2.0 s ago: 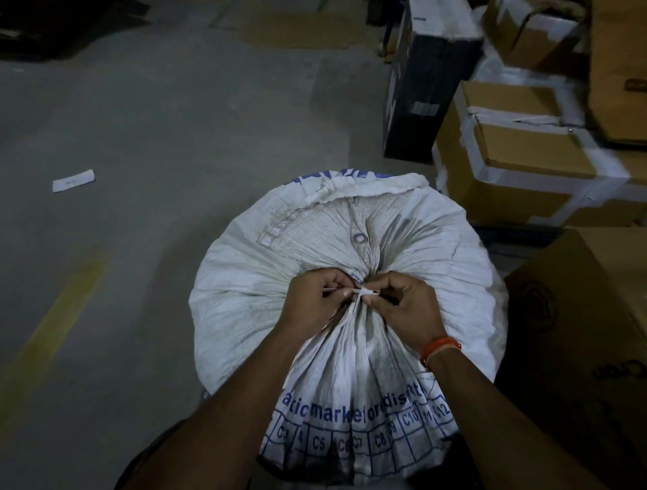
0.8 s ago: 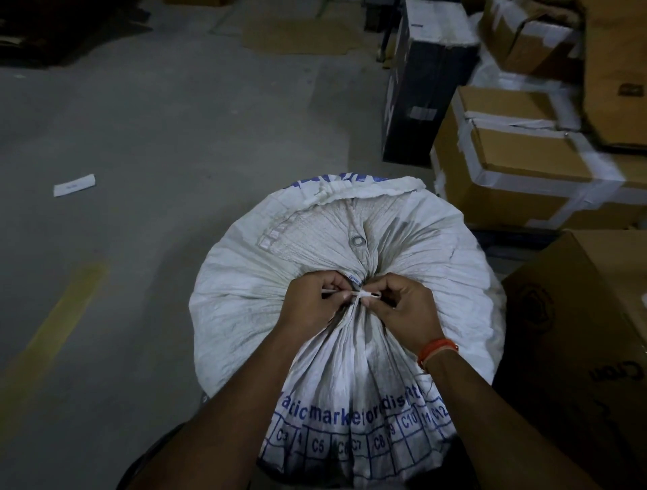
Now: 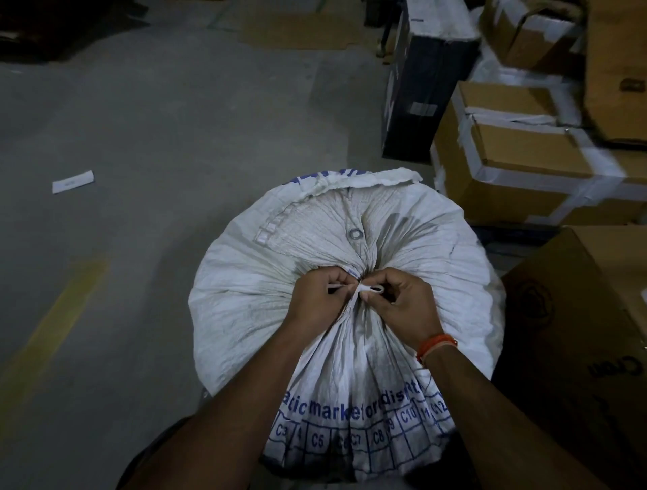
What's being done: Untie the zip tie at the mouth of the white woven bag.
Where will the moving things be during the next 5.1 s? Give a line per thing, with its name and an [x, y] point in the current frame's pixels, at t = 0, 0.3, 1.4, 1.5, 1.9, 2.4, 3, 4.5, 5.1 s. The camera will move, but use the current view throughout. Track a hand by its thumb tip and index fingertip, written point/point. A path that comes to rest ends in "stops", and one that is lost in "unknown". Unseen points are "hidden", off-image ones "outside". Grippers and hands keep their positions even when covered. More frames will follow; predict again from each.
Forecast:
left hand: [352, 286]/[357, 286] [345, 288]/[347, 287] [348, 287]/[350, 285] [346, 287]/[348, 286] [353, 286]/[357, 286] [345, 285]/[349, 285] [345, 286]/[348, 284] [359, 282]/[349, 276] [349, 287]/[355, 271]
right hand: [364, 293]/[365, 286] [365, 293]/[366, 286] [364, 293]/[366, 287] [364, 293]/[366, 286] [364, 293]/[365, 287] [362, 293]/[365, 288] [362, 293]/[364, 288] [362, 289]/[371, 286] [380, 330]/[393, 336]

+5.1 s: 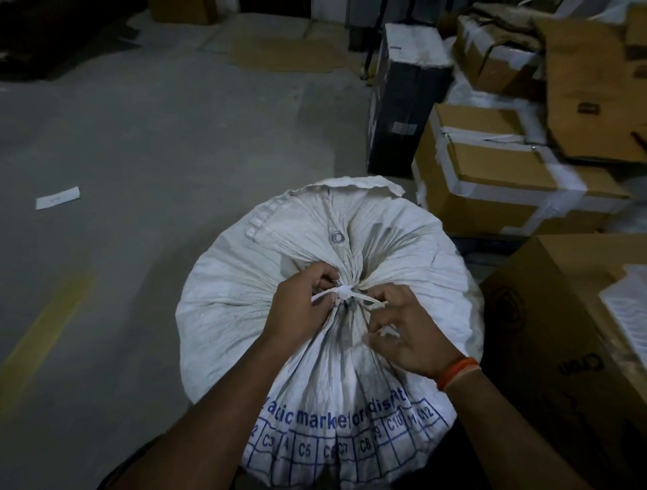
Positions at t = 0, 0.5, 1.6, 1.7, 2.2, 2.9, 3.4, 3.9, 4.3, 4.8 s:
white zip tie: [346, 293] [342, 292] [333, 290] [333, 288] [339, 292] [340, 298] stops
left hand: [333, 295]/[338, 280] [334, 296]/[335, 270] [332, 294]/[332, 284] [332, 294]/[332, 283] [332, 297]/[335, 294] [333, 300]/[337, 298] stops
right hand: [362, 335]/[375, 341] [358, 298]/[358, 297] [342, 296]/[341, 294] [343, 294]/[342, 292] [349, 297]/[353, 297] [343, 302]/[346, 300] [350, 300]/[356, 300] [351, 299]/[355, 302] stops

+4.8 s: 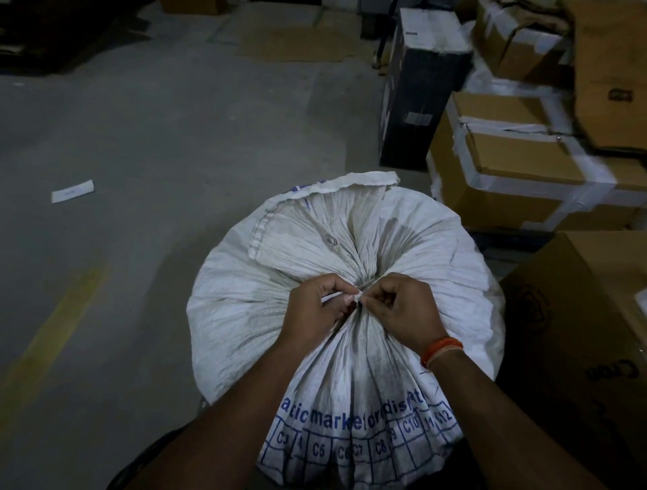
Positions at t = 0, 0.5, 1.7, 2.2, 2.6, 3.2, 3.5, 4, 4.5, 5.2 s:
right hand: [363, 301]/[366, 302] [362, 300]/[365, 301] [364, 305]/[365, 303] [375, 302]/[379, 305] [363, 301]/[366, 301] [368, 302]/[367, 302] [363, 303]/[366, 302] [374, 306]/[379, 306] [367, 302]/[368, 303] [372, 304]/[372, 303]

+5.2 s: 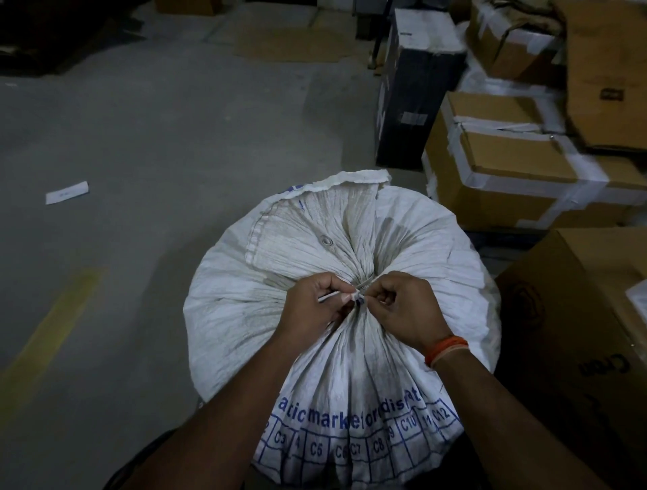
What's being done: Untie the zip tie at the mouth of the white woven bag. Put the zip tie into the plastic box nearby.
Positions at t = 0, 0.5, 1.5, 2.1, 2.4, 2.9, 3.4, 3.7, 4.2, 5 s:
white zip tie: [355, 296] [355, 295] [354, 295] [347, 291] [344, 297] [356, 294] [370, 300] [396, 326] [457, 396] [522, 360]
left hand: [347, 295]/[352, 294] [347, 294]/[353, 292] [345, 295]/[350, 294] [318, 267]/[323, 266] [331, 284]/[333, 279] [340, 294]/[346, 286] [344, 284]/[350, 289] [339, 306]/[342, 302] [381, 346]/[406, 327] [418, 298]/[437, 301]
right hand: [368, 302]/[368, 301] [371, 302]/[374, 300] [368, 298]/[369, 298] [355, 298]/[356, 279] [351, 289]/[358, 292] [356, 303]/[369, 284] [378, 302]/[380, 292] [399, 344]/[399, 334] [446, 404]/[450, 408] [522, 366]/[528, 367]

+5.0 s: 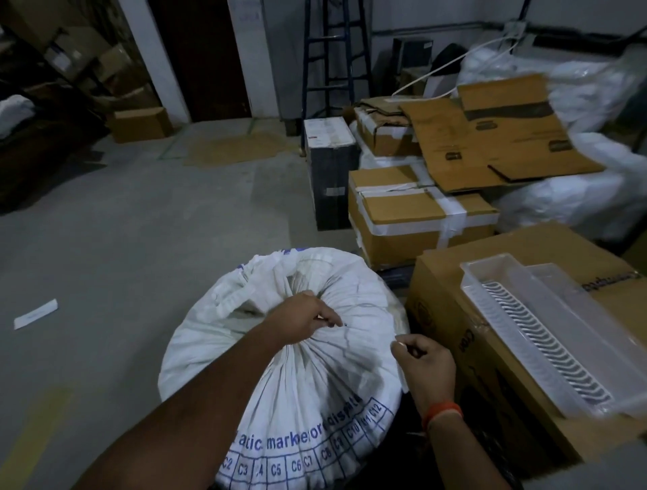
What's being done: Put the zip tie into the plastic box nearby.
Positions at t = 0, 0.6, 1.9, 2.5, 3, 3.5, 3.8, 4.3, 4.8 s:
white zip tie: [395, 343] [392, 359] [555, 274] [516, 300] [466, 320] [463, 318] [490, 341] [548, 316] [552, 315]
left hand: [327, 320]/[340, 320] [325, 341]/[333, 334] [527, 305]/[515, 294] [517, 305]/[517, 306] [505, 280]/[512, 280] [492, 295]/[519, 292] [492, 302]/[516, 304] [505, 300]/[512, 299] [505, 298]/[502, 294]
right hand: [393, 346]/[395, 346] [390, 364]/[392, 364] [577, 319]/[580, 314] [570, 324]/[576, 329] [582, 330]/[573, 330] [471, 338]/[472, 308] [501, 326]/[503, 334] [583, 350]/[577, 348] [587, 331]/[582, 336]

